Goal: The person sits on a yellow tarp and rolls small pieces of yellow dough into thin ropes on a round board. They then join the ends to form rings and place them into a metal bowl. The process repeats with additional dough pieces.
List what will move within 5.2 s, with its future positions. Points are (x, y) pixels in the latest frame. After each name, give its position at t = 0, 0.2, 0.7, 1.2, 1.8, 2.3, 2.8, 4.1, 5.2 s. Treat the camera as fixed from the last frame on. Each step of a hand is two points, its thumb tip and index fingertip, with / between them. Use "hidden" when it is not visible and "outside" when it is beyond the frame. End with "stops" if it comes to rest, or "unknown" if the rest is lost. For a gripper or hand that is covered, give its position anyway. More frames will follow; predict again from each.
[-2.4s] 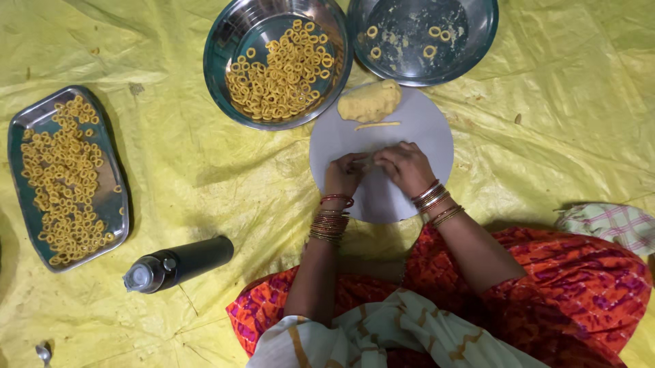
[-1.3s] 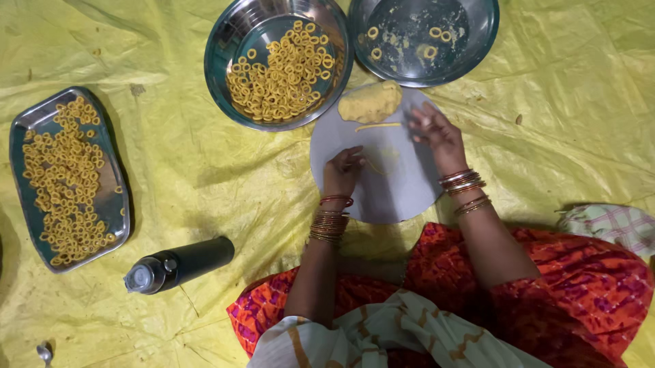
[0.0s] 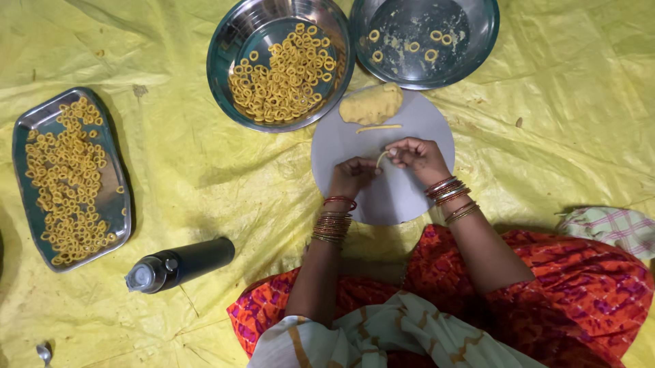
short yellow dough piece: (381, 157) (377, 153) (377, 159) (376, 156) (372, 167) outside stops
long yellow dough rope: (379, 128) (379, 128) (379, 128) (379, 128) (379, 128) (379, 128) (386, 171) (393, 181) (389, 177)
left hand: (376, 171)/(377, 165) (369, 165)/(365, 152) (373, 162)/(373, 157) (367, 160)/(369, 145) (373, 167)/(366, 143) (333, 169)/(327, 164) (338, 171)/(331, 161) (335, 174)/(332, 159) (333, 174)/(330, 158)
right hand: (397, 152)/(388, 149) (392, 155)/(388, 148) (384, 165)/(382, 149) (392, 156)/(382, 151) (384, 167)/(379, 166) (418, 110)/(417, 106) (407, 184)/(408, 172) (415, 189)/(411, 177) (360, 212)/(383, 171)

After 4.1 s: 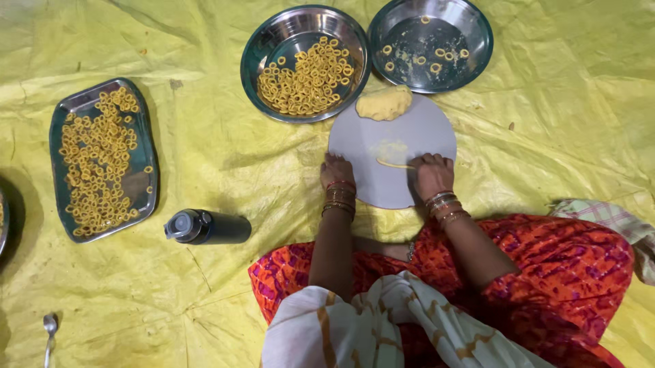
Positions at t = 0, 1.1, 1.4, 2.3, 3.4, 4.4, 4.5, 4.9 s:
long yellow dough rope: (396, 166) (393, 162) (390, 149) (386, 153) (386, 145) (389, 146) (392, 154) (393, 146)
right hand: (415, 172)/(411, 163) (366, 193)/(388, 157) (359, 172)/(377, 135) (359, 176)/(368, 137) (355, 165)/(374, 129) (364, 167)/(383, 131) (367, 179)/(384, 140) (372, 160)/(391, 128)

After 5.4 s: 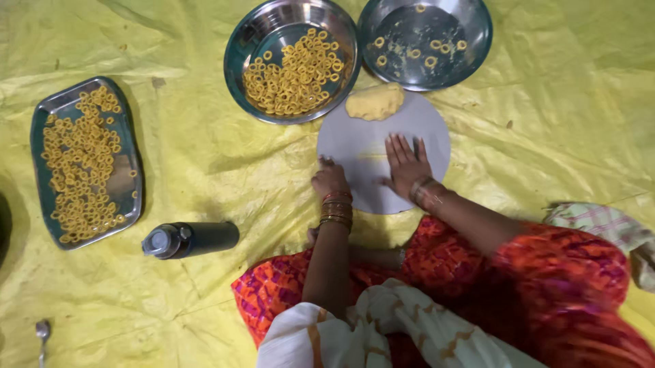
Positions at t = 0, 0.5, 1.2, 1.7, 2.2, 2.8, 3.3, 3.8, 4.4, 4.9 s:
long yellow dough rope: (389, 155) (394, 158) (394, 150) (403, 152) (405, 154) (404, 163) (403, 164) (402, 172) (398, 172) (398, 176)
right hand: (374, 180)/(389, 139) (383, 189)/(394, 151) (387, 169)/(401, 129) (396, 171)/(411, 135) (401, 177)/(414, 140) (400, 199)/(411, 158) (400, 197)/(412, 159) (401, 215)/(411, 174) (382, 209)/(395, 169) (381, 214)/(397, 175)

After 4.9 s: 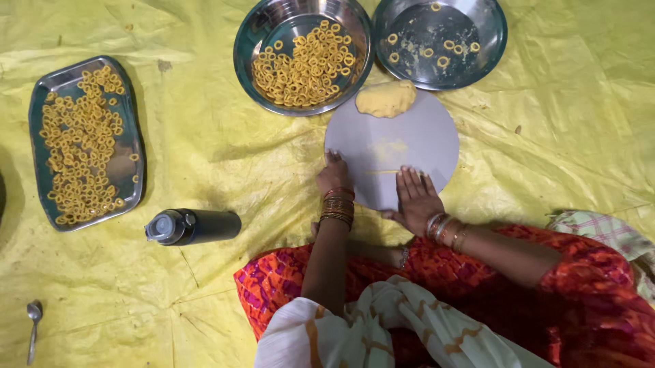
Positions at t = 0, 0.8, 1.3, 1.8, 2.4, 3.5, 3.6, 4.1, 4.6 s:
long yellow dough rope: (401, 171) (398, 150) (393, 158) (392, 161) (393, 167) (391, 152) (390, 158) (389, 166) (389, 163)
left hand: (338, 162)/(333, 151) (338, 162)/(333, 156) (336, 163)/(332, 150) (338, 162)/(335, 152) (338, 167)/(338, 148) (340, 163)/(339, 144) (342, 178)/(340, 150) (338, 168)/(337, 149) (344, 172)/(337, 149)
right hand: (383, 208)/(401, 170) (371, 167)/(392, 134) (371, 183)/(388, 146) (362, 193)/(377, 153) (359, 202)/(364, 162) (357, 163)/(360, 138) (356, 174)/(359, 147) (354, 186)/(355, 158) (354, 187)/(355, 158)

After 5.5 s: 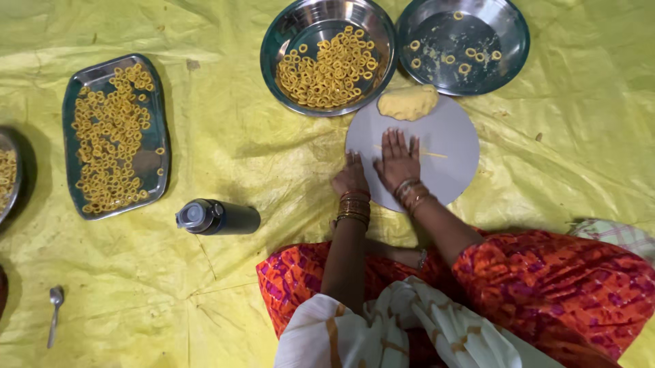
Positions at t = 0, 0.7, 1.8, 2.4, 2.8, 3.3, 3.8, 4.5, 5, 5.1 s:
long yellow dough rope: (408, 151) (405, 163) (407, 159) (409, 167) (411, 155) (413, 151) (416, 153) (414, 165) (418, 163) (419, 173)
right hand: (376, 159)/(387, 133) (373, 184)/(388, 153) (373, 179)/(371, 151) (371, 193)/(378, 161) (377, 177)/(392, 140) (382, 166)/(402, 131) (385, 167)/(407, 133) (394, 197)/(412, 158) (403, 190)/(420, 150) (407, 209)/(420, 169)

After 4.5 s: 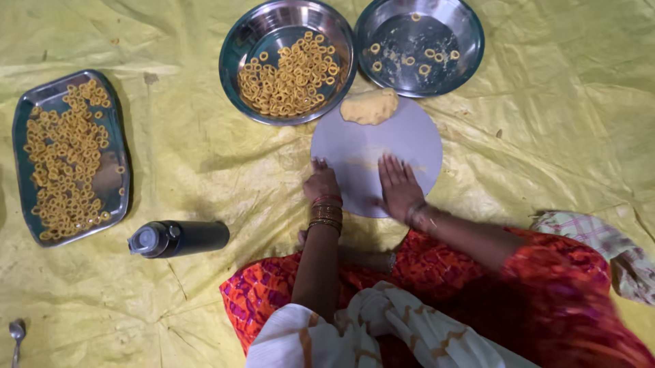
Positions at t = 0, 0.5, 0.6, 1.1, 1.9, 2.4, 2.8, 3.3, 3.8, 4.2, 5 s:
long yellow dough rope: (385, 166) (388, 163) (390, 173) (399, 161) (405, 142) (407, 144) (411, 163) (406, 165) (402, 168) (385, 163) (382, 164)
right hand: (367, 199)/(383, 159) (375, 191)/(390, 150) (380, 210)/(391, 169) (395, 196)/(407, 157) (399, 158)/(418, 125) (403, 160)/(425, 127) (410, 197)/(425, 160) (407, 203)/(422, 169) (360, 165)/(363, 162) (347, 160)/(343, 147) (352, 192)/(365, 152)

